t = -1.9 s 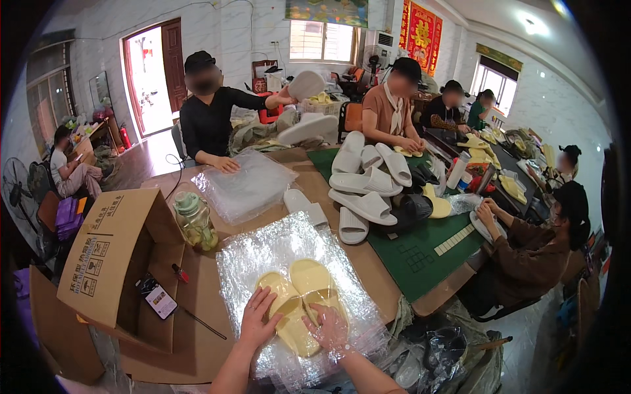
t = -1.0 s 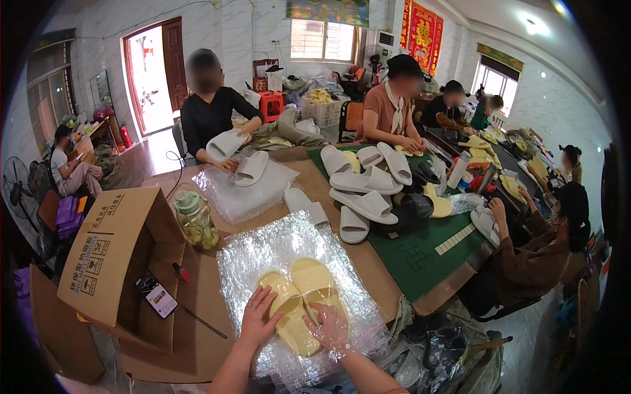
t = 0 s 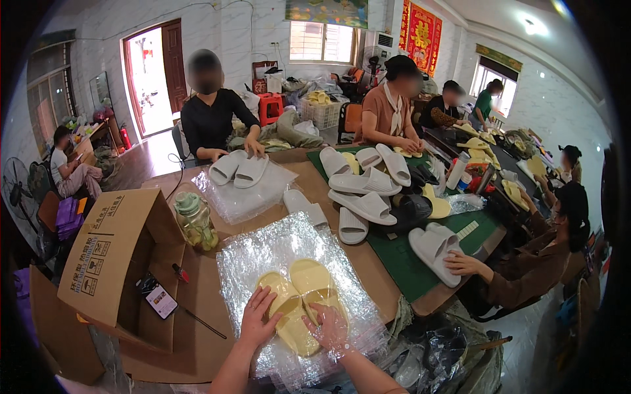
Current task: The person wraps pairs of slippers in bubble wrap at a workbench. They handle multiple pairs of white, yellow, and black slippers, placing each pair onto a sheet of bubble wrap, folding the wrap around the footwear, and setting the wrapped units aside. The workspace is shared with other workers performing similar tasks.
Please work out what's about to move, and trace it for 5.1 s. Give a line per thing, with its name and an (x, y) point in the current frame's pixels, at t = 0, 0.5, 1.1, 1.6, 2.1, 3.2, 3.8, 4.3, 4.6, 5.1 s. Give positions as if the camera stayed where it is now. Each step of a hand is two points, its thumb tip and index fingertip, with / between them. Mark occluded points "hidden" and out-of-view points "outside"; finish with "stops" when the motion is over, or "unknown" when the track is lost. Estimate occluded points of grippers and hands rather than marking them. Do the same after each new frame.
pair of yellow slippers: (300, 302) (299, 303) (303, 304) (298, 301) (317, 313) (424, 338) (412, 337) stops
clear plastic bag: (298, 296) (298, 297) (299, 301) (294, 300) (313, 309) (421, 341) (412, 340) stops
pair of white slippers: (437, 251) (437, 251) (437, 251) (437, 251) (437, 251) (437, 251) (437, 251) (429, 257) (421, 263) (380, 326)
left hand: (281, 315)/(275, 295) (281, 315)/(275, 295) (281, 316)/(275, 294) (283, 315)/(275, 293) (278, 310)/(266, 289) (273, 314)/(263, 294) (271, 315)/(261, 295) (278, 314)/(267, 295) stops
right hand: (303, 318)/(312, 306) (304, 318)/(312, 308) (316, 376)/(316, 375) (297, 304)/(313, 300) (320, 315)/(331, 320) (415, 332)/(425, 330) (404, 327)/(407, 328) (445, 266)/(455, 257) (426, 261)/(433, 260) (403, 319)/(396, 313)

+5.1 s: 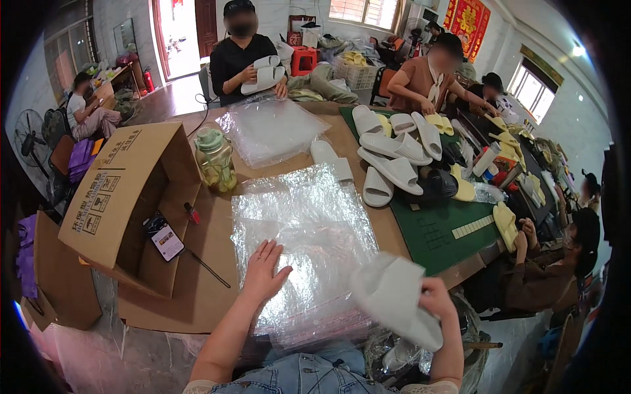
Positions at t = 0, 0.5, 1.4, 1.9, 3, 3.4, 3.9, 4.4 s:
pair of white slippers: (396, 298) (345, 233) (380, 266) (357, 322) (311, 251) stops
right hand: (412, 296)/(407, 288) (350, 226)/(358, 229) (391, 267)/(393, 255) (369, 323)/(379, 322) (308, 257)/(320, 251) (310, 267)/(321, 254) stops

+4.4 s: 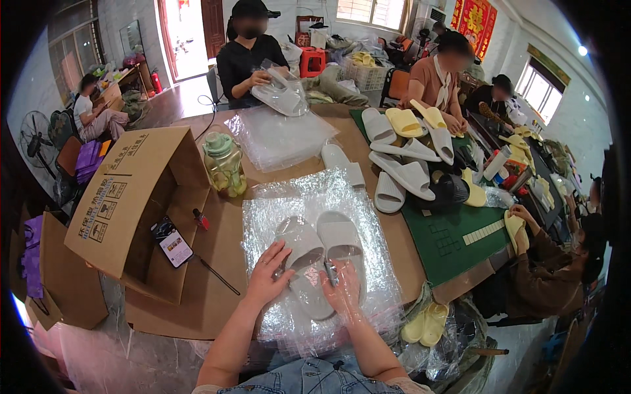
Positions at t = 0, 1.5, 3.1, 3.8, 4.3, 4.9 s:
pair of white slippers: (319, 259) (320, 259) (320, 260) (321, 261) (319, 260) (341, 284)
clear plastic bag: (319, 263) (320, 262) (320, 264) (321, 264) (319, 263) (340, 284)
left hand: (292, 273)/(289, 250) (292, 272)/(289, 249) (292, 272)/(289, 249) (292, 273)/(289, 250) (285, 266)/(277, 241) (287, 269)/(275, 244)
right hand: (324, 274)/(332, 260) (323, 274)/(333, 261) (323, 274)/(333, 262) (328, 351)/(325, 345) (320, 261)/(338, 258) (342, 288)/(350, 291)

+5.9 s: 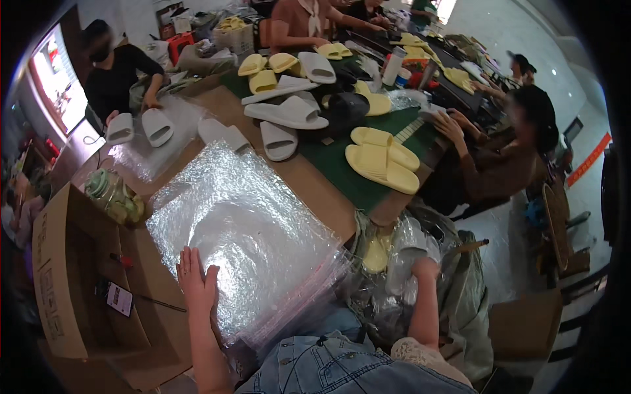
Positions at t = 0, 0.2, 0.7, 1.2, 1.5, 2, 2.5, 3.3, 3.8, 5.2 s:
pair of white slippers: (411, 252) (397, 281) stops
clear plastic bag: (409, 258) (398, 286) stops
pair of yellow slippers: (383, 159) (383, 159) (367, 171) (362, 196) (345, 230) (329, 294) (339, 284) (292, 280) (229, 247) (238, 237)
clear plastic bag: (248, 244) (248, 244) (248, 244) (248, 244) (248, 244) (244, 241) (243, 245) (241, 246) (233, 248) (246, 237)
left hand: (213, 270)/(194, 252) (214, 269)/(194, 253) (219, 267)/(199, 251) (276, 294)/(262, 263) (267, 282)/(261, 265) (238, 258)/(240, 254) (274, 286)/(260, 267) (282, 297)/(282, 282) (290, 325)/(297, 313) (230, 268)/(211, 245)
right hand: (415, 254)/(420, 260) (408, 197)/(411, 198) (373, 172)/(381, 163) (372, 196)/(378, 199) (358, 231)/(357, 219) (350, 291)/(340, 280) (356, 284)/(360, 275) (303, 281)/(311, 275) (236, 250)/(245, 247) (252, 253)/(250, 236)

